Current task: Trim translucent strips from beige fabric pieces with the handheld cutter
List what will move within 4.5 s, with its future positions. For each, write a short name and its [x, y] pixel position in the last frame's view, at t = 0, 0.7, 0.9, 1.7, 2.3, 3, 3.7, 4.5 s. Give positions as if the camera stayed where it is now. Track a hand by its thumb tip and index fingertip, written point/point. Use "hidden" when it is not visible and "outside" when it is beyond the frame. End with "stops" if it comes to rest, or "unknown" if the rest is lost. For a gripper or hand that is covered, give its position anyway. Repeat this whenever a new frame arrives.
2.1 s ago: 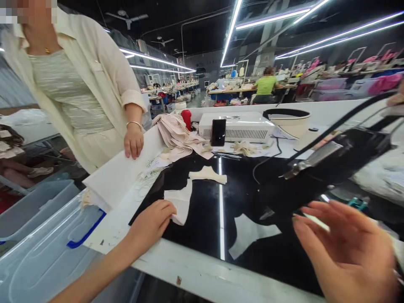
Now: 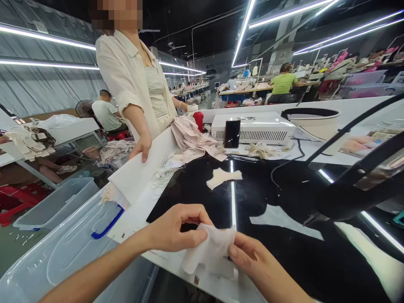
black handheld cutter: [357, 185] [357, 185] [357, 185] [332, 172] [321, 166] [316, 174] [312, 174] [311, 175]
pale beige fabric piece with seam: [211, 250] [205, 235] [212, 236] [198, 230] [196, 231] [194, 231] stops
left hand: [207, 234]/[206, 235] [181, 213]/[182, 212] [206, 223]/[212, 223] [238, 246]/[244, 247] [249, 254]/[249, 239] [249, 251]/[250, 240] [246, 248]/[249, 238] [245, 246]/[248, 237]
right hand: [221, 238]/[208, 241] [232, 229]/[231, 227] [242, 248]/[237, 231] unknown

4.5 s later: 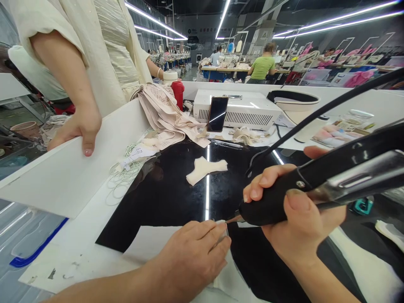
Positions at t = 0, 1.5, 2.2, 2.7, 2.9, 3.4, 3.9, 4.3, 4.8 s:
black handheld cutter: [328, 177] [336, 172] [397, 220] outside outside hidden hidden hidden hidden
pale beige fabric piece with seam: [165, 241] [163, 239] [166, 227] [164, 224] [163, 224] [162, 227] [158, 227] stops
left hand: [227, 253]/[230, 239] [220, 244]/[225, 233] [227, 262]/[230, 250] [223, 242]/[227, 237] [222, 236]/[224, 239] [216, 234]/[223, 241] [210, 226]/[215, 234] [220, 234]/[218, 237] [217, 232]/[219, 239]
right hand: [286, 185]/[314, 149] [285, 177]/[306, 150] [338, 224]/[369, 177] [344, 220]/[397, 194] unknown

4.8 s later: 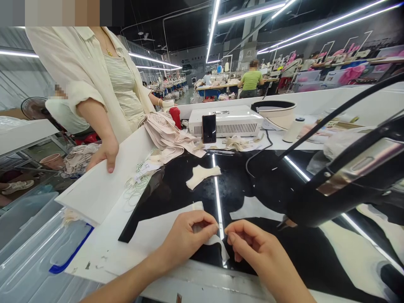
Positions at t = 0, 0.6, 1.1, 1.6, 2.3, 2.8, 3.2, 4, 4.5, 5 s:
right hand: [227, 232]/[225, 238] [229, 229]/[230, 242] [225, 237]/[215, 228] [236, 232]/[230, 232] [223, 232]/[221, 244] [232, 225]/[227, 224] unknown

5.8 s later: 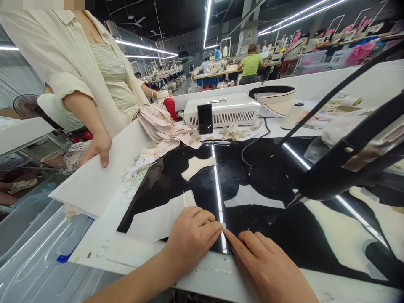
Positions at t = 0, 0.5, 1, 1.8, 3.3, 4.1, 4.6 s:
black handheld cutter: [357, 156] [357, 156] [339, 164] [314, 176] [324, 174] [325, 176] [332, 181]
pale beige fabric piece with seam: [163, 218] [163, 217] [166, 217] [171, 218] stops
left hand: [220, 226]/[222, 228] [221, 229]/[227, 228] [223, 236]/[229, 231] [224, 239]/[231, 231] [229, 239]/[237, 232] stops
right hand: [247, 251]/[226, 230] [255, 252]/[236, 232] unknown

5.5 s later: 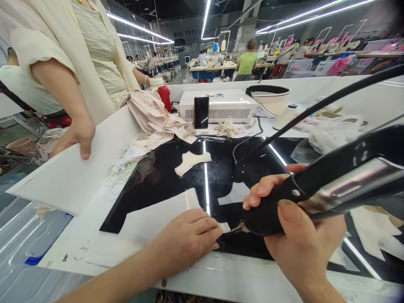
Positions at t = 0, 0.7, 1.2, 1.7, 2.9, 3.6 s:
black handheld cutter: [331, 183] [323, 180] [311, 175] [296, 175] [308, 184] [317, 189]
left hand: [221, 244]/[224, 233] [214, 248]/[219, 235] [217, 250]/[222, 237] [213, 248]/[221, 237] [212, 248]/[218, 236] [209, 246]/[214, 237]
right hand: [276, 194]/[289, 169] [266, 193]/[284, 170] [259, 190]/[275, 167] [241, 189]/[256, 168] [255, 202]/[268, 174] [265, 201]/[281, 176]

